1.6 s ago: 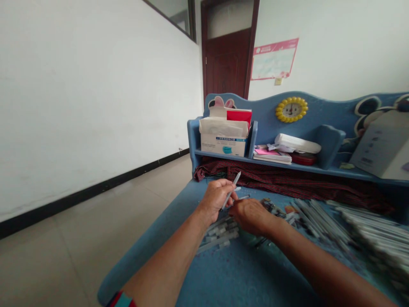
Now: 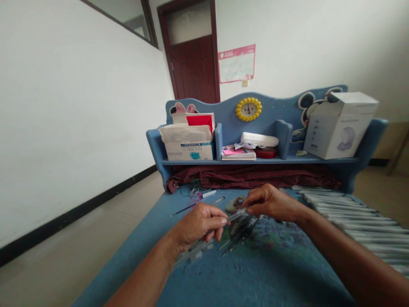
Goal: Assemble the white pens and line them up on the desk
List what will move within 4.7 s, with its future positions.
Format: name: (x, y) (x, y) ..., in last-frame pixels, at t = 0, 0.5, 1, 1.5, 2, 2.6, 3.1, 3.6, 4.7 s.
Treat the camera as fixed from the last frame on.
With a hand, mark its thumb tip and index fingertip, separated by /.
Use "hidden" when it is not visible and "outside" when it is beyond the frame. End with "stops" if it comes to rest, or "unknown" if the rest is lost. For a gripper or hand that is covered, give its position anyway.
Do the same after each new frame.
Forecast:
white pen: (228, 219) (230, 219) (230, 222) (219, 208) (259, 179) (326, 195) hidden hidden hidden
white pen: hidden hidden hidden hidden hidden hidden (190, 231) hidden (207, 212)
left hand: (228, 222)/(230, 229) (229, 222)/(230, 231) (231, 224)/(228, 234) (231, 204)/(228, 212) (230, 202)/(231, 200) (224, 207)/(221, 214) (201, 217)/(199, 221) (198, 225)/(199, 229) (209, 198)/(207, 203)
right hand: (247, 213)/(242, 214) (242, 214)/(241, 217) (243, 215)/(243, 220) (237, 191)/(237, 182) (259, 179)/(258, 185) (348, 197)/(342, 204) (319, 203)/(318, 210) (255, 221)/(248, 219) (241, 218)/(245, 225)

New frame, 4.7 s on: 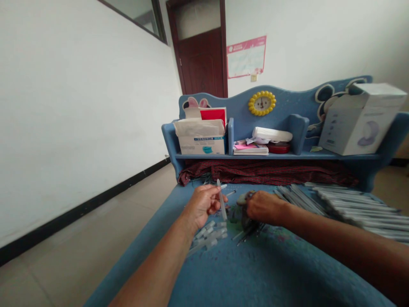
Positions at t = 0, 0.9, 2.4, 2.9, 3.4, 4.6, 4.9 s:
white pen: (222, 201) (225, 201) (216, 187) (221, 190) (234, 197) (231, 195) (231, 194)
left hand: (223, 189)/(221, 193) (224, 191)/(227, 195) (213, 184)/(213, 184) (216, 185)/(217, 186) (227, 189)/(232, 191) (229, 187)/(230, 192) (229, 186)/(228, 189)
right hand: (253, 210)/(256, 216) (252, 227)/(239, 229) (231, 211)/(229, 214) (231, 216)/(233, 217) (252, 221)/(252, 215) (252, 215)/(250, 215) (252, 214)/(250, 215)

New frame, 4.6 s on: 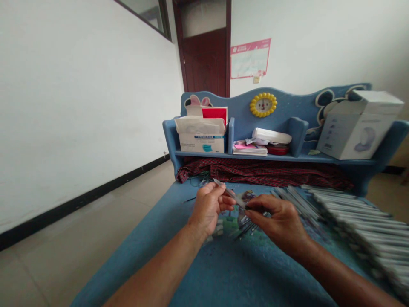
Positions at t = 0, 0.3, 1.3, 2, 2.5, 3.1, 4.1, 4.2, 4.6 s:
left hand: (227, 186)/(227, 190) (227, 184)/(226, 187) (232, 184)/(223, 179) stops
right hand: (248, 213)/(246, 213) (248, 212)/(246, 213) (250, 208)/(246, 215) (247, 205)/(247, 219) (248, 203)/(250, 215) (248, 204)/(250, 214) (248, 203)/(247, 210) (248, 203)/(249, 211) (250, 200)/(249, 211)

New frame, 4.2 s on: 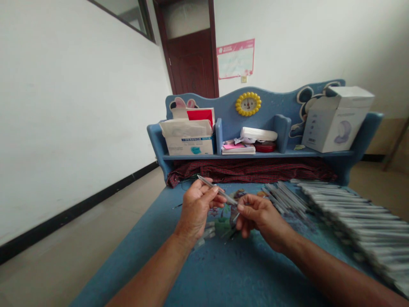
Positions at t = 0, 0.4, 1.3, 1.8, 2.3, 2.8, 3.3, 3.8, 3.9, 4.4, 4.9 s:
white pen: (218, 190) (218, 189) (223, 192) (231, 192) (229, 196) (218, 211) (220, 207) (221, 207) (221, 207) (225, 206) (226, 205)
left hand: (219, 187)/(214, 183) (219, 187)/(214, 182) (226, 191)/(222, 184) (200, 215)/(202, 218) (204, 223)/(206, 222) (207, 191)/(206, 187) (207, 190)/(205, 188) (210, 190)/(206, 193) (210, 190)/(206, 192) (215, 192)/(210, 193) (217, 192)/(212, 195)
right hand: (236, 204)/(238, 212) (238, 201)/(238, 212) (236, 206)/(234, 214) (239, 204)/(243, 216) (238, 209)/(242, 220) (229, 225)/(233, 235) (231, 222)/(235, 233) (235, 219)/(239, 232) (236, 218)/(241, 232) (239, 216)/(242, 228) (240, 214)/(241, 226)

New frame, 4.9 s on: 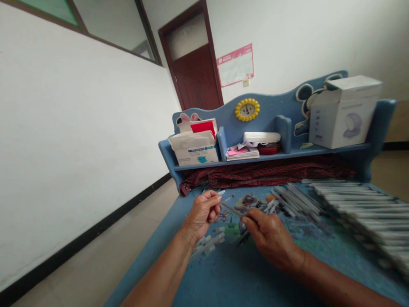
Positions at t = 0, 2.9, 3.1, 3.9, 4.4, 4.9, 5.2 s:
white pen: hidden hidden (277, 194) (232, 206) (234, 209) stops
left hand: (224, 198)/(220, 200) (238, 217)/(237, 220) (239, 216)/(238, 219) (230, 198)/(230, 203) (233, 200)/(233, 207) stops

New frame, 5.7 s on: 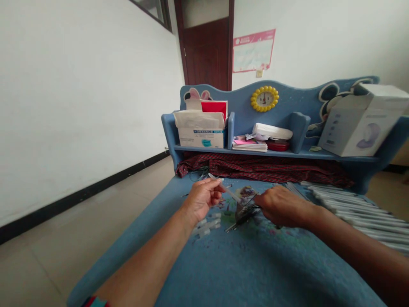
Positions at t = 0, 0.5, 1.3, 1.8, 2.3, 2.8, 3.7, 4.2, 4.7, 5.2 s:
white pen: (226, 188) (224, 187) (223, 183) (217, 181) (215, 179) (200, 164) (216, 174) (220, 179) (228, 185) (229, 186)
thin pen ink refill: (251, 198) (251, 201) (244, 193) (239, 186) (230, 178) hidden hidden hidden hidden hidden
left hand: (223, 181)/(222, 185) (222, 180)/(221, 185) (222, 180)/(221, 181) (219, 178)/(217, 179) (217, 178)/(216, 179) (195, 168)/(197, 165) (212, 173)/(214, 173) (217, 177)/(219, 178) (224, 181)/(226, 183) (224, 182)/(227, 184)
right hand: (265, 206)/(264, 210) (264, 204)/(260, 206) (258, 198)/(256, 199) (254, 189)/(253, 190) (242, 181)/(243, 182) (261, 182)/(261, 186) (283, 203)/(274, 201) (260, 200)/(259, 203) (253, 198)/(253, 197) (248, 197)/(251, 193)

